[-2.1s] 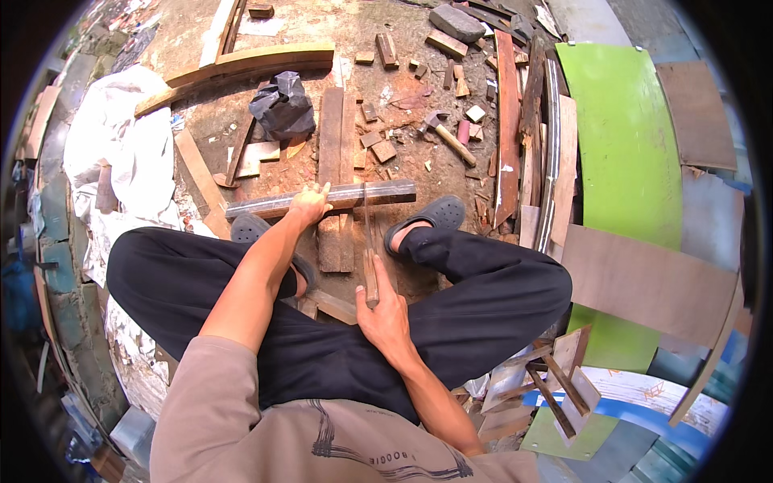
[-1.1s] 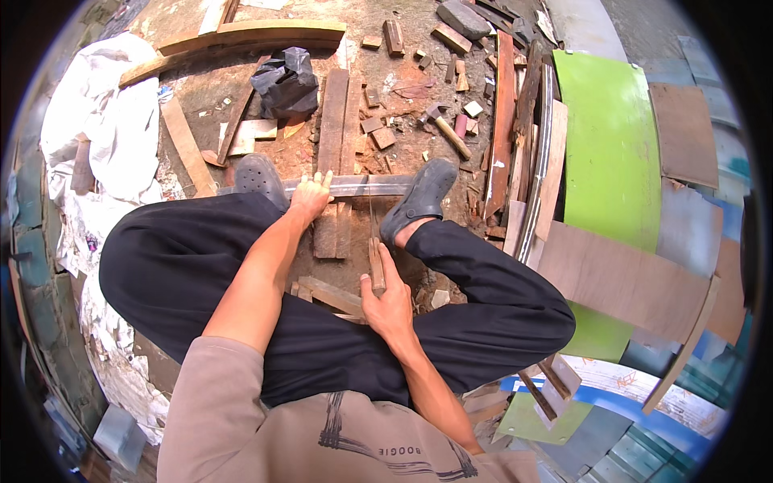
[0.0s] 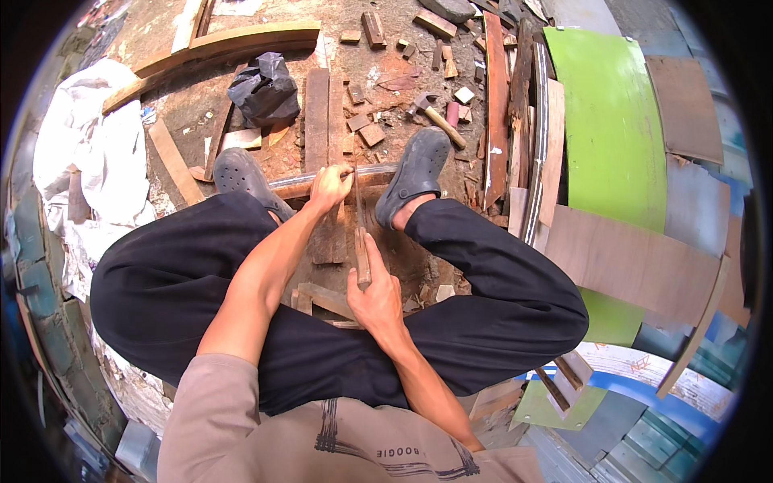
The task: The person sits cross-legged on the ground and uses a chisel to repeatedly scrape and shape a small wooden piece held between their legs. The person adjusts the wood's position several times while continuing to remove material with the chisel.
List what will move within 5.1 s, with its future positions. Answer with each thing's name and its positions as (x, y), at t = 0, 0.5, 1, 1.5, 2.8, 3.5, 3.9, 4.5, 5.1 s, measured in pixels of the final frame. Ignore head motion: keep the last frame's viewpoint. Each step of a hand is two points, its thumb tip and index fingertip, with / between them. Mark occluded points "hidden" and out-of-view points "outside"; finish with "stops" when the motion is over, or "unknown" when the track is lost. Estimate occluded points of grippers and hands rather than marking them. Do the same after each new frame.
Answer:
hand saw with wooden handle: (360, 227) (360, 221) (362, 209) (361, 209) (363, 213) (367, 212) (371, 212) (370, 226) (369, 230)
right hand: (353, 272)/(370, 233) (346, 264)/(370, 225) (353, 244)/(375, 210) (354, 248)/(379, 220) (342, 251)/(369, 223) (341, 243)/(366, 214) (348, 246)/(372, 218) (337, 269)/(368, 232) (341, 284)/(378, 239)

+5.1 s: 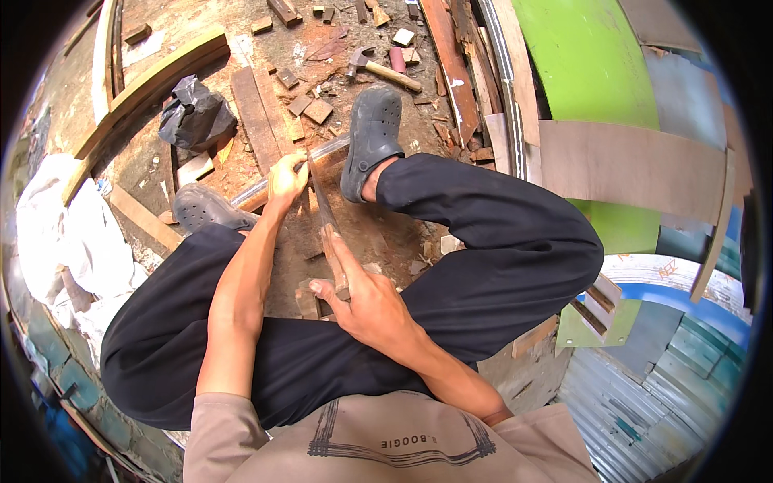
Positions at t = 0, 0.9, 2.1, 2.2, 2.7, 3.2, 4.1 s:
right hand: (317, 289)/(341, 229) (329, 291)/(348, 237) (328, 283)/(346, 231) (328, 285)/(347, 233) (320, 268)/(338, 219) (324, 273)/(339, 225) (336, 265)/(339, 217)

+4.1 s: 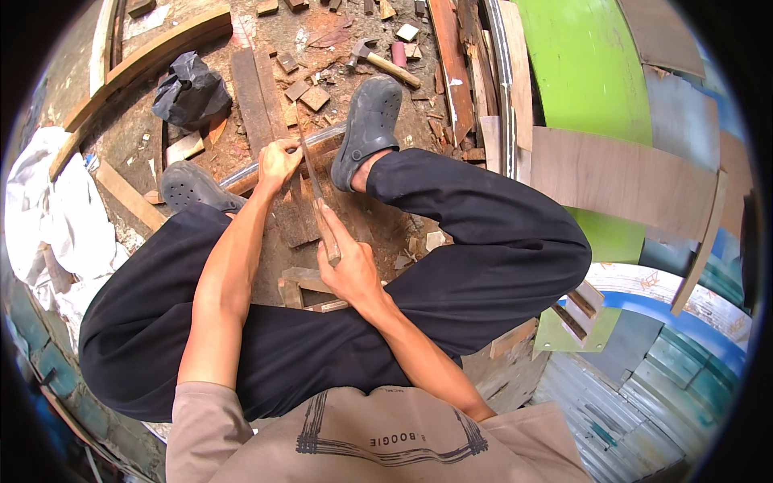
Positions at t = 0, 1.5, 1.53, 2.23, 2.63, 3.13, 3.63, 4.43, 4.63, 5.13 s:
hand saw with wooden handle: (318, 197) (324, 209) (327, 215) (344, 217) (334, 220) (313, 185) (307, 191) (315, 198) (307, 174) (314, 196)
left hand: (301, 149)/(297, 145) (304, 171)/(287, 147) (305, 176)/(284, 148) (303, 168)/(296, 146) (312, 158)/(290, 142) (307, 158)/(294, 140) (306, 157)/(296, 141) (297, 158)/(288, 144) stops
right hand: (323, 254)/(330, 205) (330, 253)/(333, 210) (335, 263)/(338, 220) (364, 279)/(371, 234) (346, 282)/(356, 237) (317, 221)/(331, 180) (310, 228)/(322, 185) (317, 246)/(325, 206) (302, 214)/(312, 180) (309, 246)/(323, 201)

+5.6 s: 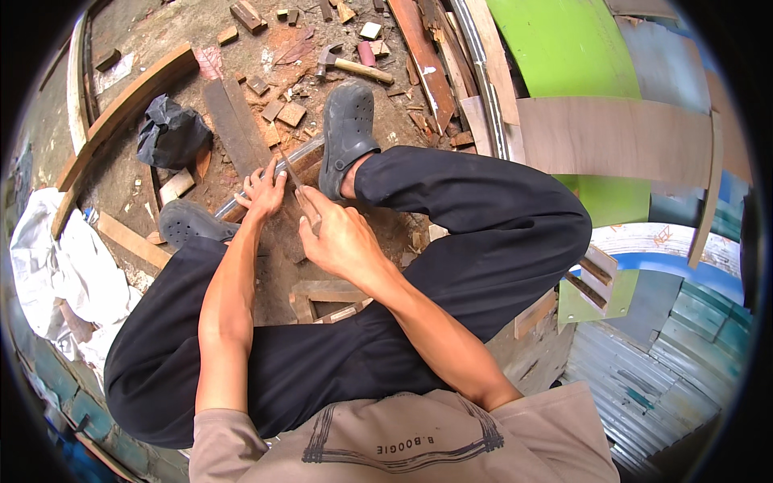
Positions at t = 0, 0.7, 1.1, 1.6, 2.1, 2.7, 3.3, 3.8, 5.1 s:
hand saw with wooden handle: (298, 190) (291, 187) (295, 195) (297, 201) (291, 188) (297, 184) (303, 208) (292, 179) (314, 233)
right hand: (306, 226)/(311, 191) (290, 225)/(296, 191) (299, 239)/(304, 202) (303, 243)/(304, 204) (294, 234)/(297, 196) (300, 223)/(304, 185) (311, 250)/(314, 211) (303, 211)/(308, 180) (324, 279)/(323, 232)

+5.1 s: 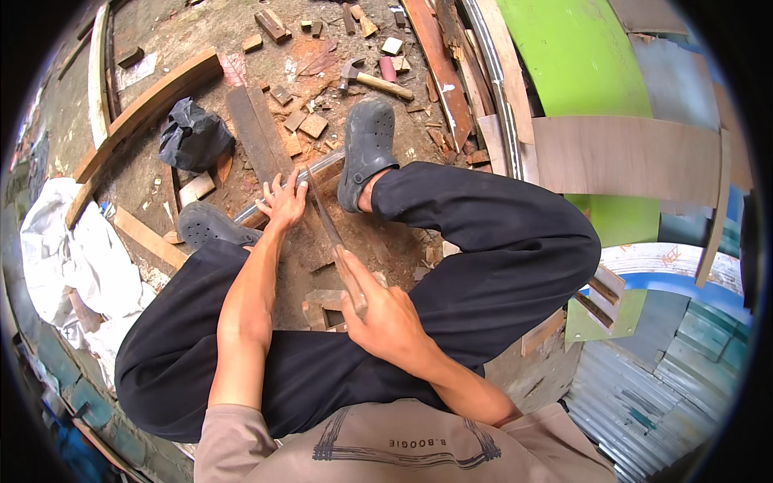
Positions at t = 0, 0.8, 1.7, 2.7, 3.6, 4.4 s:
hand saw with wooden handle: (336, 244) (339, 243) (358, 274) (340, 246) (336, 235) (326, 219)
left hand: (305, 184)/(296, 172) (305, 185)/(295, 171) (310, 182)/(299, 169) (325, 201)/(294, 172) (321, 211)/(294, 173) (319, 207)/(293, 169)
right hand: (343, 289)/(344, 243) (346, 283)/(348, 242) (376, 327)/(379, 276) (362, 297)/(369, 248) (351, 280)/(353, 236) (337, 261)/(337, 221)

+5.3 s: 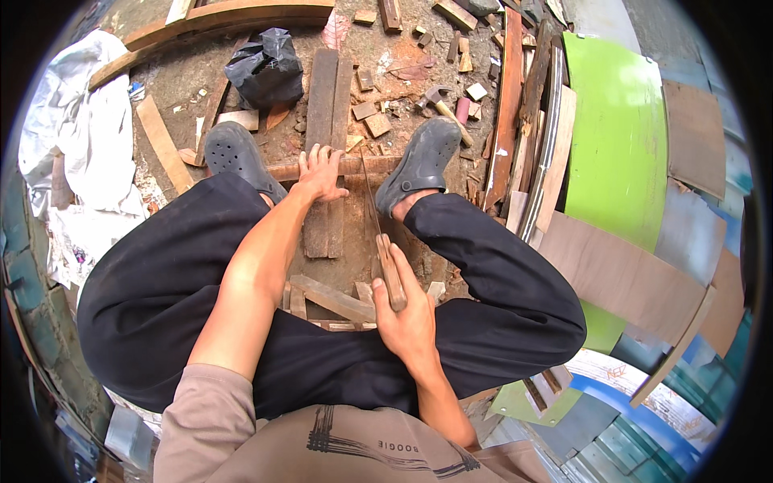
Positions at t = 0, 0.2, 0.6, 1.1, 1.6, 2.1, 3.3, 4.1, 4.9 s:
hand saw with wooden handle: (380, 234) (373, 188) (374, 198) (373, 188) (378, 213) (385, 245) (381, 238) (372, 184) (373, 226)
left hand: (345, 195)/(339, 149) (350, 193)/(344, 148) (348, 193)/(341, 148) (349, 194)/(344, 150) (346, 193)/(342, 148) (341, 196)/(337, 150) (339, 194)/(334, 147) (336, 191)/(334, 147) (329, 197)/(328, 155)
right hand: (379, 282)/(395, 241) (369, 219)/(385, 188) (371, 243)/(387, 208) (368, 225)/(380, 199) (375, 254)/(391, 214) (381, 289)/(401, 246) (373, 289)/(394, 243) (362, 225)/(380, 190) (363, 277)/(383, 231)

